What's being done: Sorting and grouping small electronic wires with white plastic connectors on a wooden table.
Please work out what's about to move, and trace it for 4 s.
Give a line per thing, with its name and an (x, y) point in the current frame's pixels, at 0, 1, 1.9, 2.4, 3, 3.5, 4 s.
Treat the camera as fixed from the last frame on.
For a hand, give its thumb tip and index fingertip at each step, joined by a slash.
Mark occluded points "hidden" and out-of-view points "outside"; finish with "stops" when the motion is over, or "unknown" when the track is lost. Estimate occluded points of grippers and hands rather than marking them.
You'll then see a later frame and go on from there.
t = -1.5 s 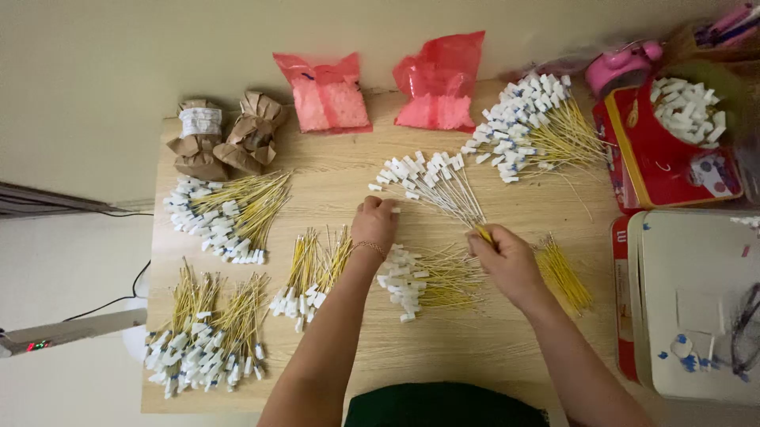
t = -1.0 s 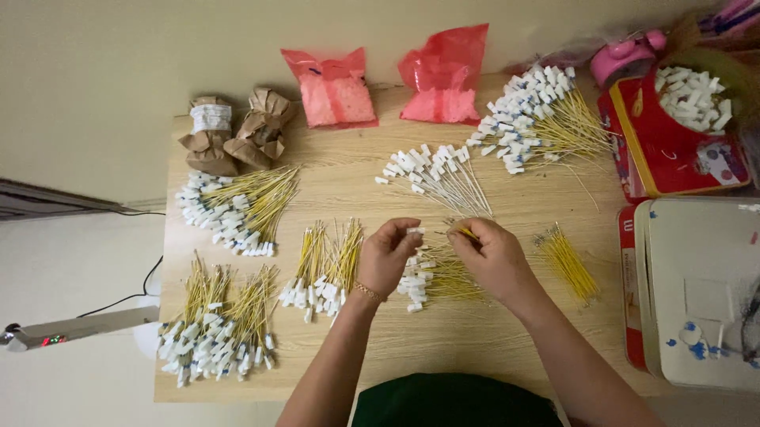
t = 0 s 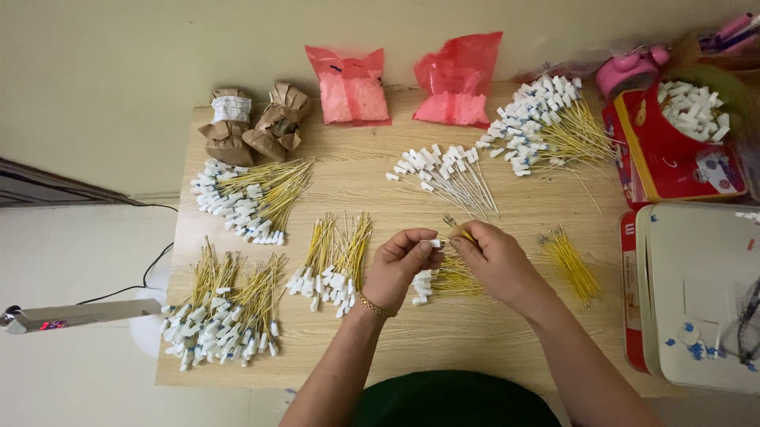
small bunch of yellow wires: (464, 234) (461, 247) (478, 217) (465, 235) (457, 247) (450, 242) (458, 248)
wire with white connector: hidden (407, 200) (422, 210) (417, 240) (427, 247) (431, 246) hidden
left hand: (426, 244)/(431, 234) (413, 208)/(412, 196) (431, 216)/(428, 207) (423, 244)/(421, 228) (422, 246)/(425, 235) (429, 244)/(432, 238) (389, 196)/(385, 181)
right hand: (456, 246)/(453, 243) (463, 254)/(460, 260) (460, 220)/(458, 221) (450, 246)/(448, 242) (443, 252)/(444, 247) (446, 250)/(447, 245) (456, 261)/(458, 265)

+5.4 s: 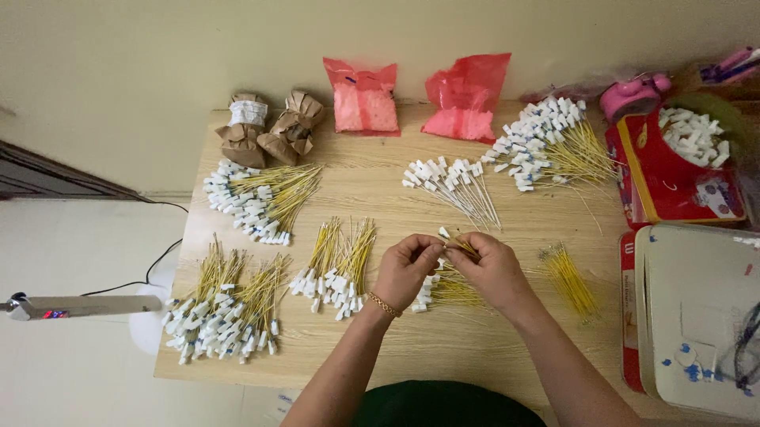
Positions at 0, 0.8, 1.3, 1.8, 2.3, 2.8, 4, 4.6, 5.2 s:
small bunch of yellow wires: (464, 246) (466, 251) (462, 246) (457, 246) (485, 232) (490, 228) (478, 244) stops
wire with white connector: hidden hidden hidden hidden (406, 190) (408, 208) (450, 238) stops
left hand: (438, 247)/(439, 245) (427, 246)/(429, 241) (429, 246)/(432, 241) (438, 248)/(437, 244) (405, 201)/(402, 189) (407, 210)/(406, 205) (448, 241)/(451, 232) (448, 242)/(450, 240) (438, 236)/(442, 232)
right hand: (451, 256)/(452, 252) (459, 255)/(459, 252) (453, 256)/(454, 255) (452, 254)/(455, 255) (483, 242)/(481, 241) (480, 236)/(479, 238) (468, 250)/(463, 249) (463, 249)/(460, 246) (472, 249)/(472, 246)

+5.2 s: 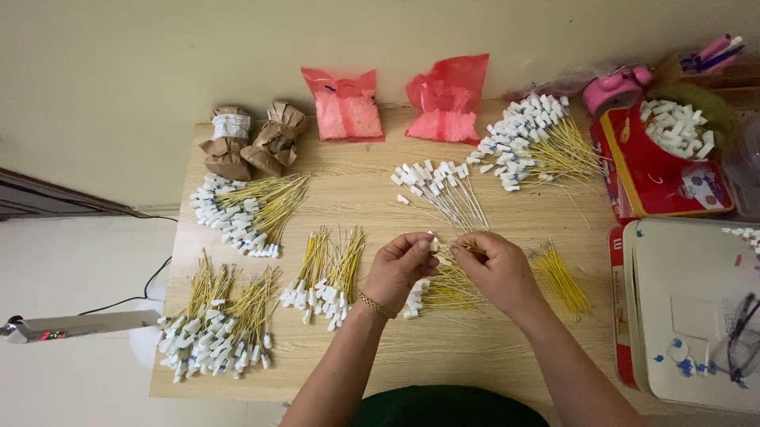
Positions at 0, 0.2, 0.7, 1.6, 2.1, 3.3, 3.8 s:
small bunch of yellow wires: (468, 248) (467, 248) (462, 250) (451, 257) (467, 241) (459, 251) (454, 248)
wire with white connector: (403, 199) (403, 199) (403, 199) (403, 199) (405, 212) (432, 251) (435, 250)
left hand: (425, 242)/(429, 238) (423, 243)/(429, 238) (428, 245)/(432, 240) (405, 224)/(405, 214) (406, 215)/(406, 210) (420, 249)/(427, 243) (425, 247)/(429, 241)
right hand: (457, 254)/(458, 250) (452, 255)/(453, 252) (456, 255)/(452, 255) (455, 268)/(450, 271) (464, 247)/(459, 239) (443, 258)/(446, 253) (447, 251)/(447, 252)

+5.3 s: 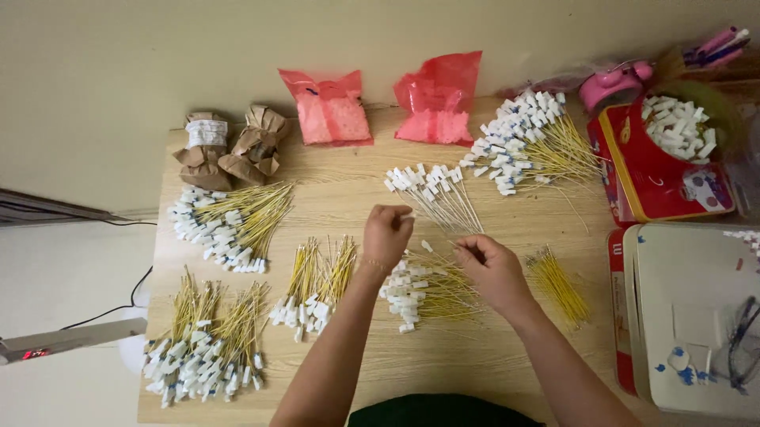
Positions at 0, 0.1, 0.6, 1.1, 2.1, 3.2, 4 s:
small bunch of yellow wires: (460, 246) (459, 249) (444, 260) (445, 265) hidden hidden hidden
wire with white connector: (408, 216) (410, 228) (422, 253) (423, 261) (421, 266) (421, 264) hidden
left hand: (413, 225)/(411, 216) (414, 235)/(415, 228) (421, 262)/(422, 255) (416, 260)/(419, 253) (410, 257)/(413, 254) (411, 256)/(414, 252) (393, 216)/(391, 205)
right hand: (459, 252)/(455, 248) (453, 255)/(451, 251) (440, 266)/(439, 261) (437, 267)/(435, 264) (436, 273)/(432, 266) (438, 272)/(435, 265) (439, 277)/(438, 273)

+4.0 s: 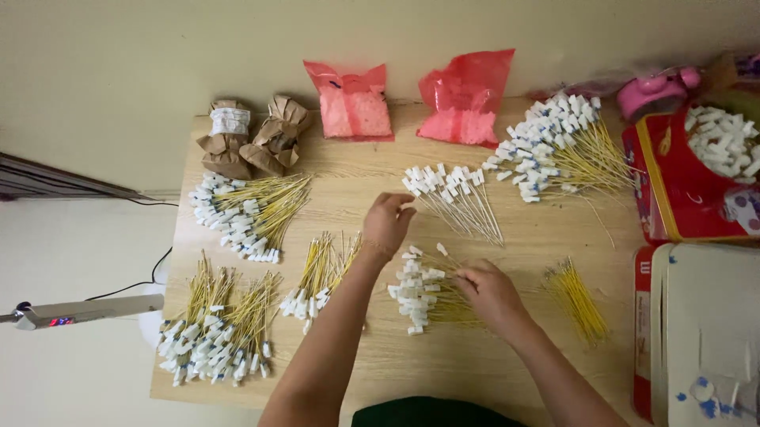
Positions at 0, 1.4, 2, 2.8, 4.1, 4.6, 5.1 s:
thick bunch of yellow wires: hidden hidden hidden hidden hidden (580, 279) (602, 277)
wire with white connector: (408, 203) (431, 264) (443, 267) (445, 268) (452, 277) (442, 266) hidden
left hand: (413, 212)/(412, 200) (427, 268)/(430, 250) (440, 268)/(444, 253) (441, 268)/(448, 254) (449, 277)/(455, 265) (436, 277)/(443, 271) (407, 202)/(409, 186)
right hand: (457, 278)/(456, 275) (460, 275)/(459, 272) (473, 279)/(471, 272) (468, 280)/(471, 277) (472, 284)/(470, 283) (576, 290)/(599, 286) (606, 292)/(613, 286)

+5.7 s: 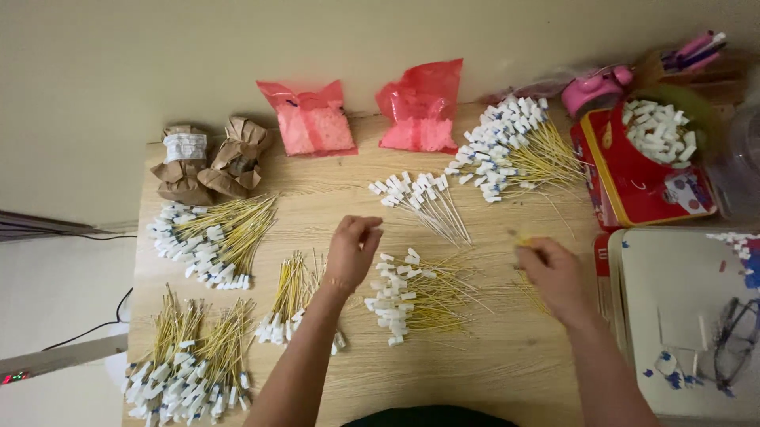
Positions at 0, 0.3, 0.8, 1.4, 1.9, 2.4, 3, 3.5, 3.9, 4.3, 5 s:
thick bunch of yellow wires: (527, 246) (456, 261) (448, 276) (454, 277) (456, 277) (449, 272) (448, 270) (463, 263) (453, 260) (447, 277) (439, 286)
wire with white connector: (376, 227) (405, 256) (415, 276) (416, 275) (414, 276) (419, 279) hidden hidden hidden hidden hidden
wire with white connector: hidden hidden hidden hidden hidden hidden hidden (393, 205) (396, 216) (398, 265) (407, 280)
left hand: (379, 233)/(381, 224) (407, 260)/(409, 251) (414, 281)/(417, 281) (403, 270)/(408, 266) (401, 267)/(405, 268) (408, 269)/(408, 273) (383, 254)/(382, 252) (401, 212)/(387, 213) (403, 222)/(394, 207) (404, 272)/(400, 253) (403, 283)/(403, 274)
right hand: (520, 252)/(522, 250) (448, 274)/(449, 271) (438, 289)/(437, 286) (432, 289)/(436, 285) (434, 286)/(441, 286) (437, 285)/(436, 283) (444, 280)/(451, 290) (453, 272)/(454, 271) (437, 271)/(440, 272) (427, 286)/(430, 285) (426, 300)/(426, 295)

